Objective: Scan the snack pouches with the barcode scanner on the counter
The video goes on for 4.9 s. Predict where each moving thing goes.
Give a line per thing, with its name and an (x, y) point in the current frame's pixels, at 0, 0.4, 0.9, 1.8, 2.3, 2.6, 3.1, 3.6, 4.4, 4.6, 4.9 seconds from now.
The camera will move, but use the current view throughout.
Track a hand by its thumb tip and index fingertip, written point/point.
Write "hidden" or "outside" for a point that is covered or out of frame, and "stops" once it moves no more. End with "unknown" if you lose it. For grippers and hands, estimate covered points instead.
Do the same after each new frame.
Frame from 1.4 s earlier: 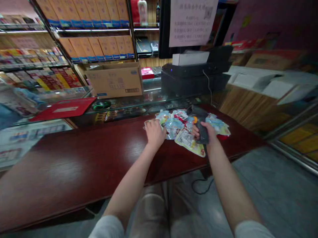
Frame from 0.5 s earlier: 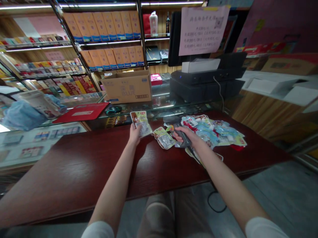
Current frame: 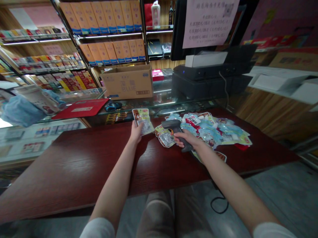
gray barcode scanner: (178, 132) (180, 132) (181, 131) (182, 129) (179, 132) (179, 132) (181, 130) (187, 127) stops
yellow-green snack pouch: (143, 122) (139, 123) (114, 138) (111, 140) stops
yellow-green snack pouch: (164, 136) (164, 136) (164, 136) (168, 136) (145, 123) (147, 122) (140, 135) (128, 136) (126, 138) stops
blue spouted jelly pouch: (173, 118) (173, 118) (173, 118) (173, 118) (173, 118) (173, 118) (173, 118) (173, 118) (171, 121) (168, 121) (160, 127)
left hand: (145, 122)/(141, 120) (140, 123)/(136, 121) (111, 138)/(102, 132) (165, 139)/(156, 135) (142, 124)/(137, 124) (145, 124)/(140, 124) (133, 131)/(130, 127) (145, 136)/(135, 130) (174, 126)/(168, 125) (170, 128)/(166, 124) (160, 133)/(155, 129)
right hand: (173, 135)/(176, 136) (176, 134)/(177, 134) (176, 133)/(175, 133) (179, 130)/(176, 131) (177, 134)/(173, 134) (175, 136)/(174, 135) (178, 133)/(173, 132) (183, 127)/(184, 130) (187, 125)/(189, 129) (187, 125)/(190, 130) (185, 127)/(188, 131)

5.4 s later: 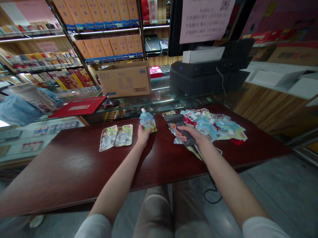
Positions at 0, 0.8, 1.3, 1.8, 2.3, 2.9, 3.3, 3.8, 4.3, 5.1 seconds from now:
gray barcode scanner: (180, 126) (182, 125) (182, 125) (190, 120) (194, 117) (192, 119) (182, 127) (184, 126) (202, 122) (212, 132)
blue spouted jelly pouch: (147, 121) (145, 128) (136, 128) (123, 137) stops
yellow-green snack pouch: (168, 116) (168, 116) (168, 116) (168, 116) (172, 117) (153, 119) (141, 119) (139, 122) (138, 126) (132, 130)
blue spouted jelly pouch: hidden hidden hidden (181, 132) (181, 132) (181, 132) (181, 132) (181, 132) (181, 132) (184, 138)
left hand: (151, 128)/(147, 125) (146, 131)/(138, 123) (151, 133)/(146, 129) (156, 129)/(152, 127) (171, 124)/(168, 124) (152, 125)/(151, 120) (142, 123)/(138, 118) (139, 126)/(137, 120) (146, 135)/(144, 126) (177, 135)/(168, 129)
right hand: (177, 128)/(180, 130) (178, 128)/(180, 129) (178, 128)/(182, 130) (186, 120)/(189, 126) (192, 117)/(190, 118) (187, 120)/(190, 124) (178, 130)/(180, 130) (180, 129)/(183, 131) (196, 126)/(199, 127) (207, 134)/(207, 135)

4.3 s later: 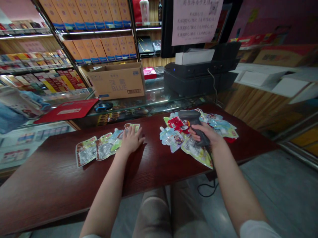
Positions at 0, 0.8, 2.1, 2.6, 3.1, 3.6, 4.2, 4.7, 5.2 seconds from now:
gray barcode scanner: (196, 123) (206, 132) (202, 138) (205, 138) stops
yellow-green snack pouch: (132, 129) (127, 134) stops
blue spouted jelly pouch: (170, 138) (175, 139) (159, 131) (143, 143) (133, 143) (137, 147) stops
small red snack packet: (175, 123) (175, 123) (175, 123) (175, 123) (175, 123) (178, 122) (168, 118) (160, 121) (154, 126)
left hand: (141, 138)/(139, 129) (172, 137)/(163, 130) (153, 120)/(153, 118) (146, 126)/(137, 118) (147, 129)/(139, 124) (179, 126)/(174, 118) (173, 122)/(169, 120) (160, 118)/(164, 121) (155, 122)/(154, 124)
right hand: (190, 127)/(193, 128) (201, 135)/(201, 135) (199, 141)/(201, 144) (200, 140)/(202, 144) (201, 140)/(201, 141) (202, 137)/(203, 138) (202, 137)/(201, 137) (202, 140)/(202, 141) (202, 139)/(203, 141)

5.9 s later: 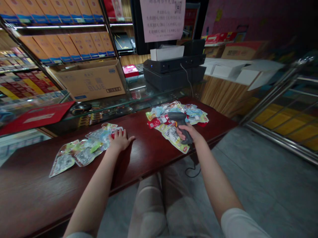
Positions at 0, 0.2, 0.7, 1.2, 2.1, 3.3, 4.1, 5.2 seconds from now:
small red snack packet: (154, 123) (154, 123) (156, 121) (147, 118) (138, 115) (122, 133) stops
blue spouted jelly pouch: (152, 114) (152, 114) (152, 114) (152, 114) (152, 114) (152, 114) (155, 113) (139, 109)
left hand: (133, 135)/(125, 130) (132, 134)/(122, 128) (158, 124)/(156, 119) (152, 121)/(148, 119) (141, 114)/(140, 113) (126, 130)/(118, 129) (154, 118)/(152, 114) (140, 116)/(136, 114)

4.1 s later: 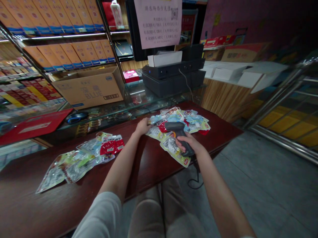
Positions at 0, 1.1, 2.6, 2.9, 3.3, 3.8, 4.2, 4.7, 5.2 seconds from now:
gray barcode scanner: (180, 134) (181, 134) (184, 131) (186, 130) (185, 129) (185, 129) (186, 126) (160, 125) (162, 130)
blue spouted jelly pouch: (153, 120) (136, 117) (119, 134) (110, 141) (106, 141) (111, 141) stops
yellow-green snack pouch: (174, 150) (174, 150) (174, 150) (174, 150) (174, 150) (176, 151) (155, 133) (129, 125) (119, 124)
left hand: (153, 125)/(150, 120) (138, 124)/(134, 122) (117, 139)/(112, 138) (105, 144)/(97, 137) (116, 144)/(113, 141) (171, 146)/(165, 135) (155, 133)/(150, 129) (131, 126)/(129, 123) (126, 126)/(120, 124)
right hand: (177, 137)/(177, 138) (177, 137)/(175, 137) (180, 136)/(179, 135) (182, 133)/(181, 132) (181, 132)/(181, 133) (181, 131)/(182, 133) (181, 128)/(182, 130) (159, 124)/(157, 127) (160, 130)/(160, 132)

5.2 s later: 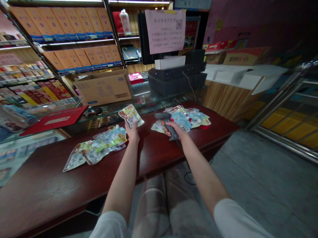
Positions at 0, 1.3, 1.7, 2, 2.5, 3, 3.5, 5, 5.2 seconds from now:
gray barcode scanner: (167, 123) (169, 121) (171, 120) (174, 118) (174, 118) (172, 119) (173, 118) (165, 126) (165, 126)
yellow-green snack pouch: (131, 117) (131, 127) (127, 134) (124, 131) (112, 138) (110, 139) stops
yellow-green snack pouch: (160, 128) (160, 128) (160, 128) (160, 128) (160, 128) (163, 127) (159, 129) (133, 122) (133, 122)
small red snack packet: (168, 120) (168, 120) (168, 120) (168, 120) (168, 120) (168, 120) (163, 121) (147, 124) (147, 124)
left hand: (135, 120)/(130, 119) (127, 129)/(124, 129) (126, 135)/(128, 128) (133, 136)/(127, 130) (124, 136)/(111, 134) (159, 129)/(156, 121) (160, 133)/(157, 122) (134, 121)/(134, 119) (133, 122)/(135, 120)
right hand: (165, 123)/(165, 125) (167, 122)/(166, 124) (169, 119)/(168, 122) (171, 117)/(170, 121) (171, 118)/(168, 120) (171, 117)/(168, 121) (173, 115)/(169, 121) (162, 128)/(160, 129) (162, 128)/(161, 129)

